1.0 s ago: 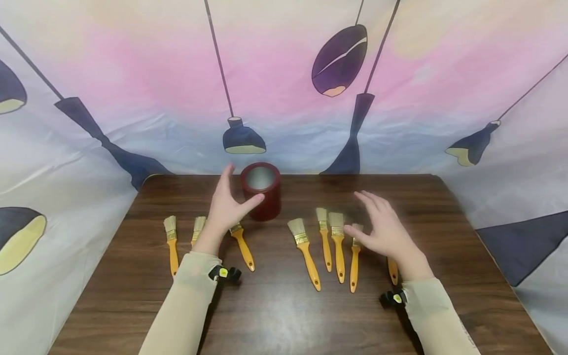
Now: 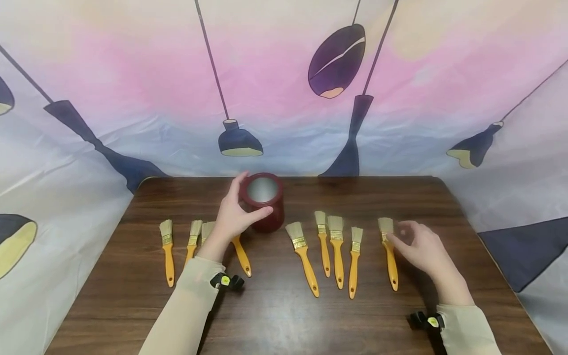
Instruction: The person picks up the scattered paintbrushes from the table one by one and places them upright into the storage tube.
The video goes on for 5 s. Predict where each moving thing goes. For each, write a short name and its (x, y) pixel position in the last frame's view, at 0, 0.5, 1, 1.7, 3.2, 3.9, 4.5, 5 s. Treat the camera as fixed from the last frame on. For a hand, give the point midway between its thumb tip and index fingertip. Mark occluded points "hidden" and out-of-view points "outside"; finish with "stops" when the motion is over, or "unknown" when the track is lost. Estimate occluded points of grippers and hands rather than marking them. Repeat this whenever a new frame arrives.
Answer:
dark red storage tube: (264, 202) (267, 207) (267, 208) (266, 210) (266, 221) stops
yellow-handled paintbrush: (390, 252) (390, 252) (390, 240) (376, 222) (259, 204) (263, 211) (275, 207) (275, 207)
left hand: (253, 190) (259, 194) (258, 195) (259, 198) (262, 205) stops
right hand: (387, 233) (381, 246) (382, 241) (372, 226) (249, 206) (258, 205) (299, 202) (339, 217)

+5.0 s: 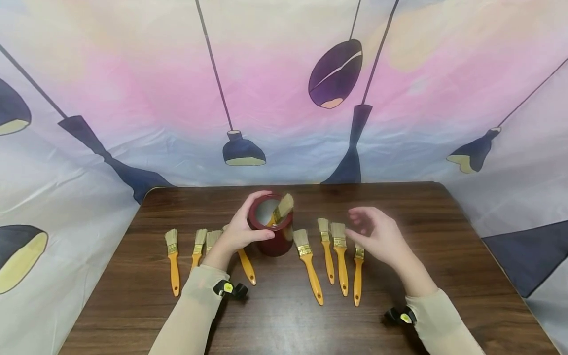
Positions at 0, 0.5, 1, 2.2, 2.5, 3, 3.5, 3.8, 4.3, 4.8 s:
narrow yellow-handled paintbrush: (359, 270) (359, 270) (373, 255) (371, 229) (344, 196) (300, 178) (268, 201) (263, 209) (262, 219) (265, 220)
right hand: (341, 222) (353, 255) (362, 255) (364, 230) (336, 201) (289, 186) (262, 205) (258, 214) (259, 217) (282, 208)

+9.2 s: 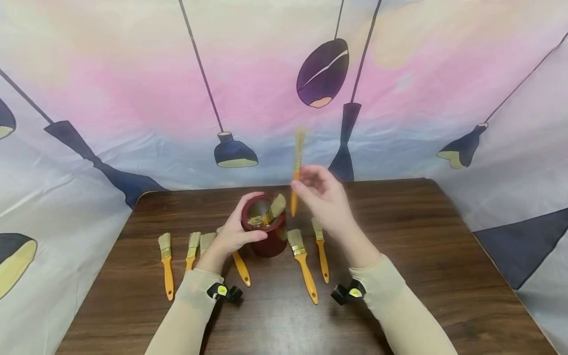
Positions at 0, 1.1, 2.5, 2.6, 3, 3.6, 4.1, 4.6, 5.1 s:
wide yellow-handled paintbrush: (297, 173) (255, 206) stops
narrow yellow-handled paintbrush: (321, 249) (321, 249) (321, 249) (321, 249) (321, 249) (330, 240) (330, 231) (331, 221) (307, 193)
right hand: (288, 179) (259, 208) (317, 228) (318, 233) (316, 246) (322, 243) (325, 235) (325, 227) (299, 198)

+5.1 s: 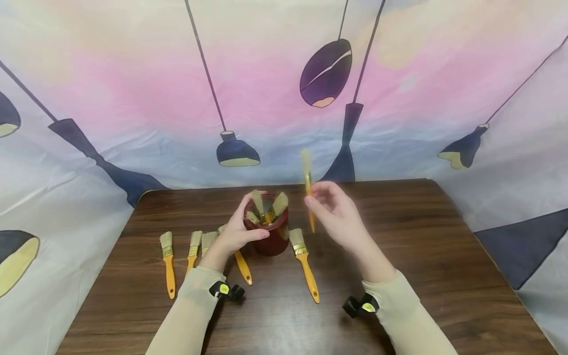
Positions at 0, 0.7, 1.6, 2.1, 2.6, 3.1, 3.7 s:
narrow yellow-handled paintbrush: (309, 192) (273, 195) (260, 213) stops
wide yellow-handled paintbrush: (305, 264) (305, 264) (305, 264) (305, 264) (305, 264) (305, 264) (317, 256)
right hand: (301, 197) (266, 199) (266, 208) (287, 212) (305, 242) (299, 261) (311, 259)

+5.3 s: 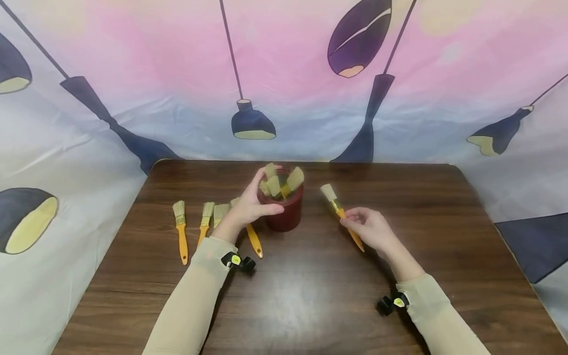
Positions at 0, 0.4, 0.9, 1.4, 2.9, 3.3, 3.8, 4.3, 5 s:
dark red storage tube: (281, 201) (281, 201) (281, 202) (281, 202) (281, 203) (285, 203) (306, 205) (313, 208) (315, 210)
wide yellow-handled paintbrush: (343, 217) (342, 195) (310, 144) (286, 150) (284, 181) (322, 185) stops
left hand: (275, 186) (275, 186) (276, 187) (274, 187) (275, 188) (278, 188) (290, 192) (296, 194) (297, 197)
right hand: (336, 220) (335, 198) (301, 150) (278, 153) (284, 177) (303, 188) (318, 193) (315, 197) (313, 197)

